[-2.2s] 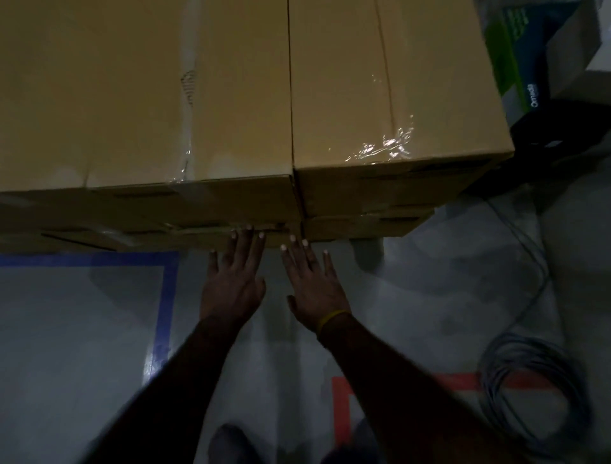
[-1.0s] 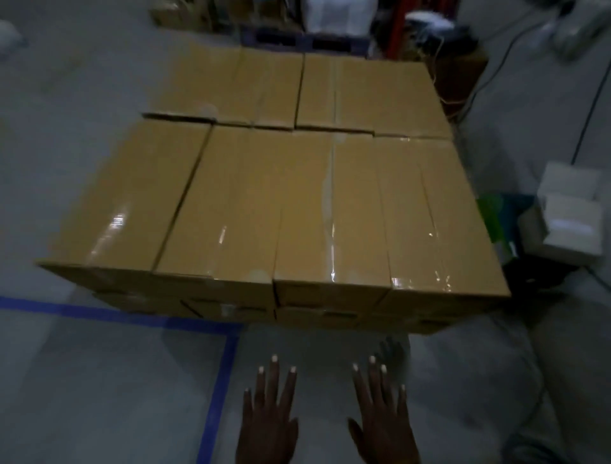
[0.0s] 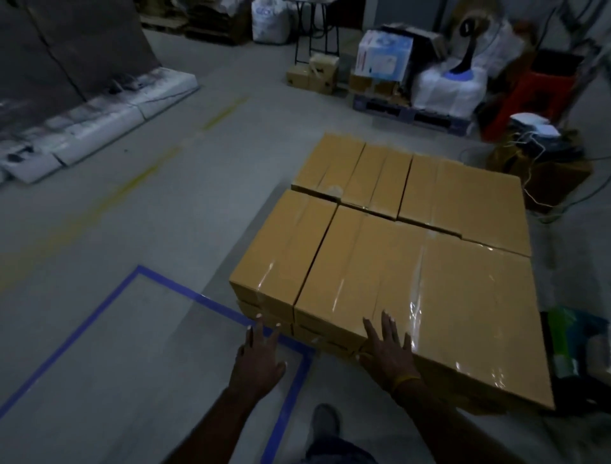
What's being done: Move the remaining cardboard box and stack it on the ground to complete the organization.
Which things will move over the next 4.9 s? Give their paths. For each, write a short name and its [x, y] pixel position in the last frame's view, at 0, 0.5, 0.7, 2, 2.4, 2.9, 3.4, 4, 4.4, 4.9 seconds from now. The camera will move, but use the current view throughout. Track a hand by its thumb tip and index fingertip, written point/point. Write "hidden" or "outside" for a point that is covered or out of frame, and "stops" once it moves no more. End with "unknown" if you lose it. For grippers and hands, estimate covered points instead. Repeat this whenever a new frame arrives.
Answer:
left hand: [286, 359]/[277, 320] [205, 269]/[195, 242] [172, 240]/[169, 213] [211, 104]/[220, 91] [239, 92]/[253, 82] [297, 92]/[314, 89] [328, 105]/[342, 110] [343, 98]/[344, 106] [352, 102]/[350, 110] [358, 142]/[350, 140]
right hand: [358, 352]/[369, 314] [250, 258]/[259, 232] [212, 227]/[228, 204] [231, 116]/[249, 106] [248, 101]/[266, 94] [302, 105]/[319, 105] [326, 115]/[336, 119] [324, 95]/[320, 100] [335, 98]/[330, 104] [343, 138]/[340, 142]

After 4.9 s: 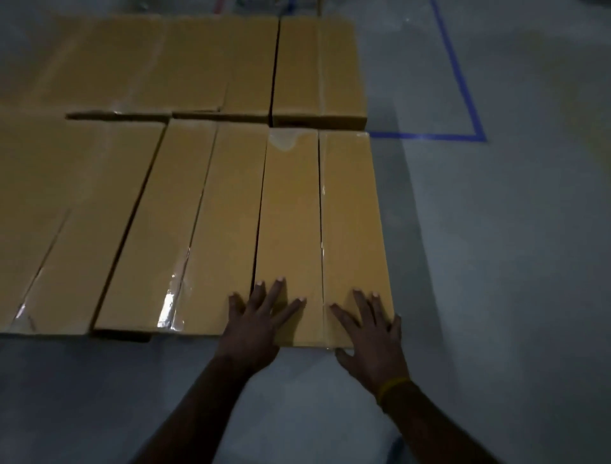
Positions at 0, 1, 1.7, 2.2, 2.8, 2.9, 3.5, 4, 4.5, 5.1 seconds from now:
taped brown cardboard box: [322, 228] [322, 211] [335, 206] stops
taped brown cardboard box: [194, 220] [194, 220] [206, 214] [206, 206] stops
taped brown cardboard box: [67, 218] [67, 218] [67, 218] [67, 218] [67, 218] [81, 210] [105, 203] [98, 204] [91, 197] [91, 197]
taped brown cardboard box: [14, 177] [14, 177] [14, 177] [14, 177] [14, 177] [14, 177] [14, 177] [14, 177] outside [8, 193]
left hand: [280, 345]/[301, 293] [266, 341]/[274, 287] [132, 344]/[148, 294] [134, 327]/[152, 287] [88, 360]/[94, 313] [60, 357]/[73, 312] outside outside outside outside
right hand: [336, 356]/[332, 303] [332, 331]/[336, 285] [226, 346]/[208, 312] [224, 329]/[209, 298] [125, 365]/[114, 322] [99, 364]/[85, 323] [65, 329]/[44, 295] outside outside outside

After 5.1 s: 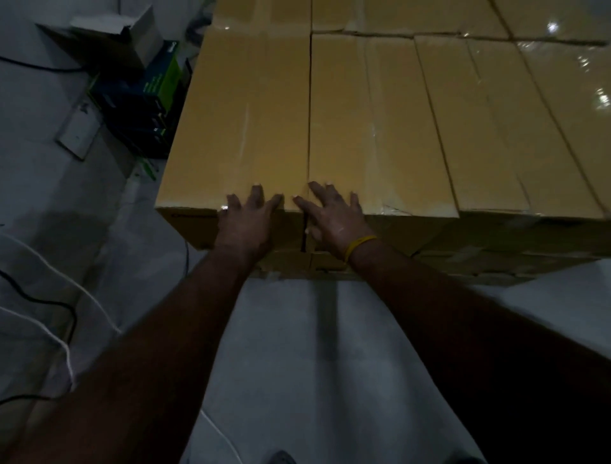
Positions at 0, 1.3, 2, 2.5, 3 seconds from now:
taped brown cardboard box: [246, 117] [235, 89] stops
left hand: [266, 232]/[279, 194] outside outside outside outside
right hand: [312, 225]/[297, 192] outside outside outside outside

